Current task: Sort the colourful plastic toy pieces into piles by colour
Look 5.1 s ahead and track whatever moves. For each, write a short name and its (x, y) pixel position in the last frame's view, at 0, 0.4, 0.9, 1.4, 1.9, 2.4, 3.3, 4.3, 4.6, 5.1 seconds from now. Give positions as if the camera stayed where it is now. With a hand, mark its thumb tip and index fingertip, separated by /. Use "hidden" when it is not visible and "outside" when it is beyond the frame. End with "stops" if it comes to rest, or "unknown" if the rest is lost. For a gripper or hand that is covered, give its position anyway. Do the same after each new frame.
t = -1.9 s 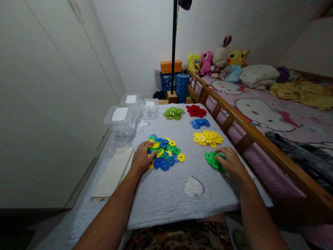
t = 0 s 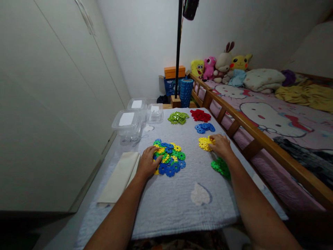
green plastic snowflake piece: (181, 156) (181, 156) (181, 156) (184, 154) (211, 156) hidden hidden hidden hidden hidden
yellow plastic snowflake piece: (177, 148) (177, 148) (177, 148) (177, 148) (177, 148) (177, 148) (177, 148) (214, 140) hidden hidden
right hand: (210, 144)/(209, 139) (199, 145)/(197, 143) (180, 158)/(179, 151) (186, 155)/(182, 153) (212, 153)/(210, 154) (227, 161)/(226, 163) (179, 150)/(177, 151) (212, 141)/(210, 138) (194, 147)/(190, 142) (179, 156)/(172, 146)

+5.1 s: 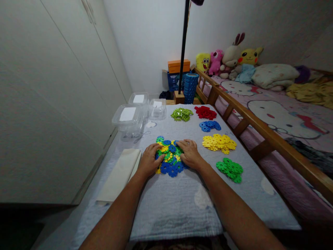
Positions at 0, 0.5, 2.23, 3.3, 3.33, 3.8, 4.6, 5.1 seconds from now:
blue plastic snowflake piece: hidden (173, 147) (173, 147) (187, 134) (189, 132) (221, 125) hidden hidden
left hand: (163, 155)/(163, 148) (163, 155)/(163, 149) (163, 155)/(163, 149) (163, 153)/(162, 148) (163, 153)/(162, 148) (164, 154)/(163, 149) (168, 160)/(164, 148) (170, 177)/(166, 149)

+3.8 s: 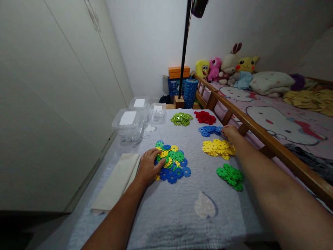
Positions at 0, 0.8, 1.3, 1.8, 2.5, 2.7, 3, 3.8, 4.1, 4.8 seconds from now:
green plastic snowflake piece: (180, 156) (180, 156) (180, 154) (204, 153) (228, 168) hidden hidden hidden hidden hidden
left hand: (164, 159)/(162, 154) (168, 165)/(163, 153) (169, 184)/(165, 154) (169, 174)/(165, 154) (166, 170)/(165, 154) stops
right hand: (221, 131)/(222, 129) (204, 133)/(202, 131) (181, 159)/(178, 154) (205, 151)/(204, 150) (232, 168)/(230, 167) (231, 169)/(228, 165) (230, 175)/(226, 171) (225, 174)/(222, 167) (188, 163)/(185, 158) (184, 154)/(180, 153)

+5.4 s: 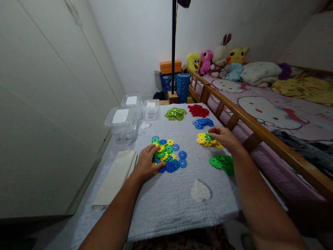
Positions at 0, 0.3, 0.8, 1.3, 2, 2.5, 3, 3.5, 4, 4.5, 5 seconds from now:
green plastic snowflake piece: (209, 137) (218, 155) hidden hidden hidden hidden hidden hidden hidden hidden hidden
green plastic snowflake piece: (169, 149) (169, 149) (169, 149) (169, 149) (181, 136) (198, 123) (196, 123) (193, 124) (212, 139) (227, 162) hidden
left hand: (164, 163)/(161, 149) (164, 163)/(161, 149) (164, 163)/(161, 149) (164, 164)/(161, 149) (167, 167)/(158, 147) (170, 169)/(164, 148) (168, 165)/(164, 148) (168, 165)/(164, 149) (167, 160)/(163, 148) (168, 163)/(164, 149) (165, 154)/(161, 142)
right hand: (208, 135)/(208, 133) (218, 154)/(217, 154) (212, 152)/(210, 150) (172, 150)/(169, 144) (183, 135)/(184, 135) (201, 123)/(201, 122) (199, 124)/(197, 122) (195, 124)/(195, 123) (213, 138)/(213, 139) (229, 161)/(223, 161) (219, 159)/(218, 160)

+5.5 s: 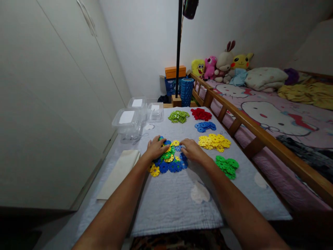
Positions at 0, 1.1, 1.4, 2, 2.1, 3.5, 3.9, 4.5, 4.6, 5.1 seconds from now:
yellow plastic snowflake piece: (176, 143) (218, 138) hidden hidden hidden hidden hidden hidden hidden hidden
blue plastic snowflake piece: hidden (173, 145) (173, 145) (173, 146) (174, 145) (208, 129) hidden hidden hidden hidden
left hand: (168, 146)/(166, 141) (168, 152)/(166, 145) (161, 145)/(161, 143) stops
right hand: (181, 149)/(178, 146) (219, 137)/(216, 137) (216, 135)/(214, 133) (175, 149)/(171, 145) (176, 147)/(172, 145) (209, 129)/(210, 130) (201, 139)/(205, 136) unknown

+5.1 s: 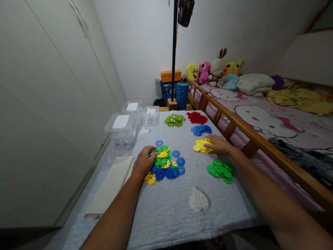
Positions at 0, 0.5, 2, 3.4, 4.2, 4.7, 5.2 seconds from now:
blue plastic snowflake piece: (176, 153) (176, 153) (190, 135) hidden hidden hidden hidden
blue plastic snowflake piece: (159, 143) (159, 143) (159, 143) (160, 141) (206, 126) (206, 128) (206, 130)
right hand: (204, 146)/(204, 138) (202, 148)/(202, 140) (192, 135)/(192, 135) (160, 144)/(158, 139) (206, 126)/(206, 126) unknown

